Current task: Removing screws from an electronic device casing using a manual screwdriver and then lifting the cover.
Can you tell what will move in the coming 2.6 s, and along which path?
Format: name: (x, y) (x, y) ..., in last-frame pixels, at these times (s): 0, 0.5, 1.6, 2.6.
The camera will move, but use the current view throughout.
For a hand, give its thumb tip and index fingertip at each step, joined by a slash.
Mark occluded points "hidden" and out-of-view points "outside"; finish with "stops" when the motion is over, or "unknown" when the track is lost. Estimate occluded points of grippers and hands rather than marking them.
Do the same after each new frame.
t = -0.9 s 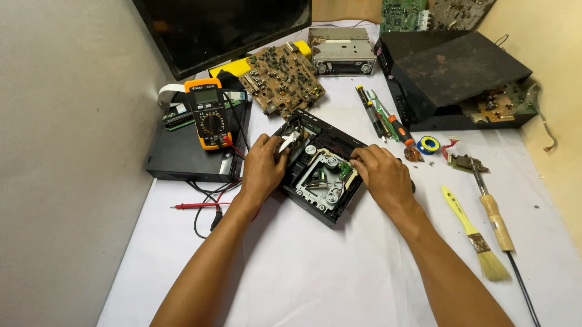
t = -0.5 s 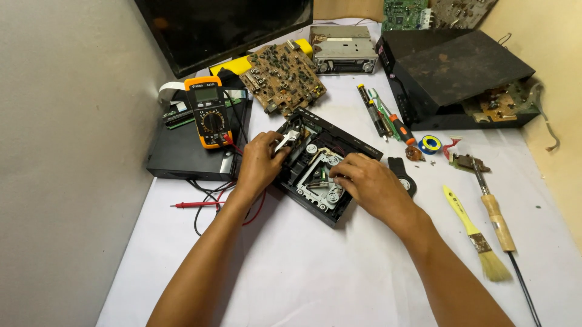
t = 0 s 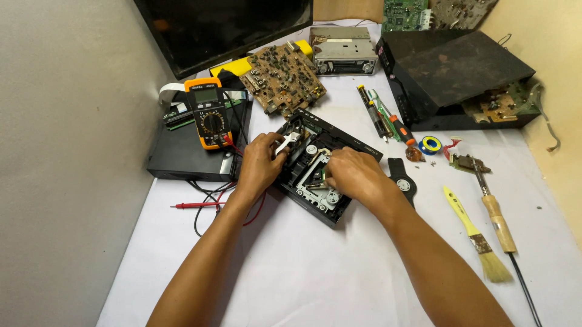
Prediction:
laser pickup assembly with metal guide rod: (320, 179) (331, 177) (358, 189) (353, 191)
left hand: (286, 151)/(283, 142) (287, 150)/(284, 142) (354, 183)/(361, 165) (347, 188)/(361, 177)
right hand: (330, 183)/(336, 180) (345, 175)/(345, 174) (380, 190)/(377, 188) (377, 192)/(376, 191)

